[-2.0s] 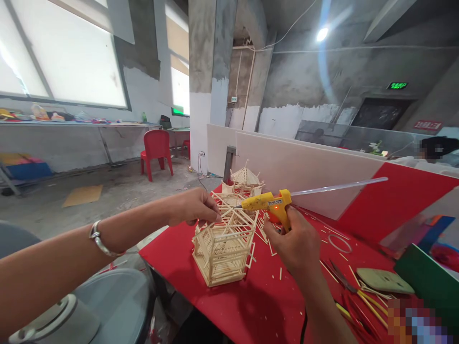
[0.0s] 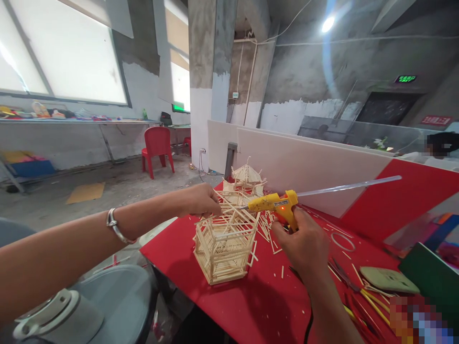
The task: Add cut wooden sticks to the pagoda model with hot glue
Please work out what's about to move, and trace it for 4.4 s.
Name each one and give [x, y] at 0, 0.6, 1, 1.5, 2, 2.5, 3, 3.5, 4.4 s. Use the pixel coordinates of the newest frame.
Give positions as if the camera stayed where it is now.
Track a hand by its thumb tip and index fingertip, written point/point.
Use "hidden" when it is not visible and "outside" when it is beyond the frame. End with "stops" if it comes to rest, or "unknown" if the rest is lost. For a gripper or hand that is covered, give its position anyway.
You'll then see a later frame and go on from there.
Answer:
yellow hot glue gun: [278, 204] [279, 206] [279, 207] [280, 207] [281, 208] [281, 209] [282, 210] [282, 212] [285, 215]
right hand: [279, 219]/[284, 216] [280, 221]/[284, 216] [279, 222]/[285, 218] [280, 222]/[287, 219] [280, 224]/[287, 219] [280, 223]/[287, 220] [280, 225]/[288, 222] [281, 226]/[289, 222] [283, 229]/[290, 226]

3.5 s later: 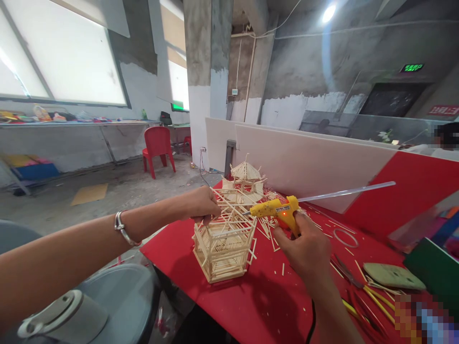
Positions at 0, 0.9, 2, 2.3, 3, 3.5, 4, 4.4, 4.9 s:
yellow hot glue gun: [280, 209] [283, 213] [287, 215] [287, 215] [280, 209] [282, 210] [272, 221] [271, 227] [268, 226]
hexagonal wooden stick pagoda frame: [224, 244] [223, 243] [226, 245] [225, 245] [225, 244] [226, 244] [223, 243] [217, 241] [215, 238]
left hand: [216, 216]/[212, 221] [219, 219]/[216, 221] [223, 220]/[219, 223] [222, 220]/[219, 223] [222, 219]/[220, 223] [227, 217]/[220, 221] [199, 245]/[204, 238] [204, 244]/[209, 240] [204, 243]/[211, 238]
right hand: [279, 224]/[287, 220] [280, 227]/[288, 224] [285, 230]/[293, 228] [284, 228]/[293, 227] [273, 224]/[285, 226] [274, 225]/[287, 229] [265, 237]/[280, 243] [261, 242]/[278, 252] [258, 241]/[274, 249]

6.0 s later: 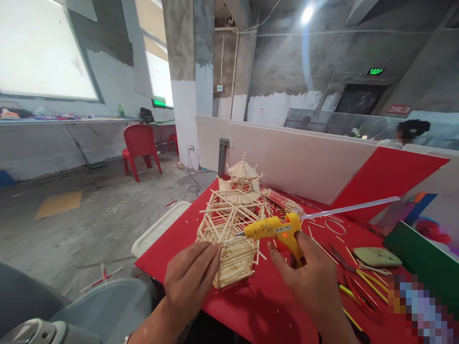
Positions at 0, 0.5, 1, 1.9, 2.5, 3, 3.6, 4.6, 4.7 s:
yellow hot glue gun: [279, 228] [265, 229] [265, 230] [271, 227] [266, 222] stops
right hand: [273, 244]/[286, 250] [266, 244]/[275, 241] [272, 245]/[275, 234] [269, 242]/[278, 236] [265, 235]/[276, 226] stops

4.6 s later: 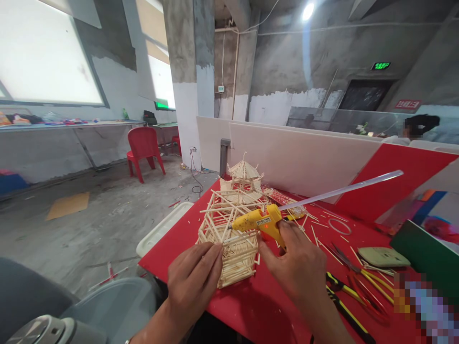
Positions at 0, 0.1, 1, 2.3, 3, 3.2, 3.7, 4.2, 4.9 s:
yellow hot glue gun: [263, 221] [263, 221] [254, 193] [224, 183] [224, 184] [223, 184] [223, 184] [223, 185] [240, 174]
left hand: [216, 254]/[221, 248] [216, 255]/[221, 248] [209, 258]/[213, 250] [197, 242]/[196, 228] stops
right hand: [263, 234]/[274, 223] [263, 233]/[274, 223] [264, 204]/[271, 189] [240, 185]/[241, 177] [241, 186]/[240, 178] [241, 186]/[239, 178] [242, 185]/[239, 179] [242, 185]/[239, 180] [248, 187]/[259, 178]

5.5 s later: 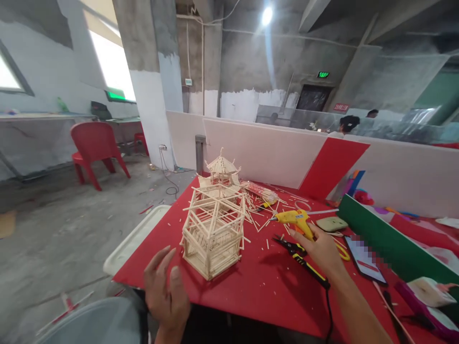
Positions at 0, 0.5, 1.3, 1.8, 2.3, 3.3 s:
yellow hot glue gun: [296, 220] [273, 229] [292, 264] [284, 269] stops
left hand: [176, 269]/[176, 250] [263, 298]/[277, 284] [274, 279]/[283, 276] [268, 278]/[276, 276] [267, 274]/[269, 255] [278, 262]/[280, 243]
right hand: [292, 230]/[299, 236] [276, 238]/[279, 239] [295, 280]/[297, 267] [293, 283]/[292, 272] [272, 217]/[266, 217] [286, 220]/[282, 221]

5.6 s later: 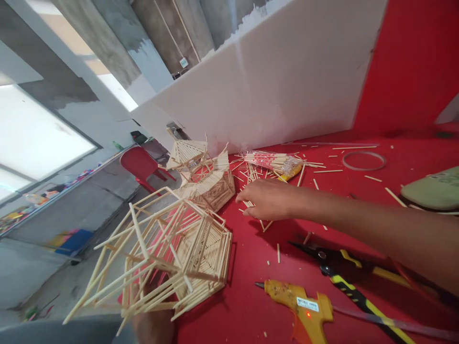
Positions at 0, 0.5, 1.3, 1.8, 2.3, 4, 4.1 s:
hexagonal wooden stick pagoda frame: hidden hidden [178, 265] [179, 264] [180, 264] [186, 255] [185, 256]
right hand: [247, 213]/[240, 206] [235, 228]/[228, 220] [175, 261]/[189, 253] [109, 279]/[139, 263] [65, 301]/[105, 282] [209, 258]/[203, 229] [205, 260]/[199, 233]

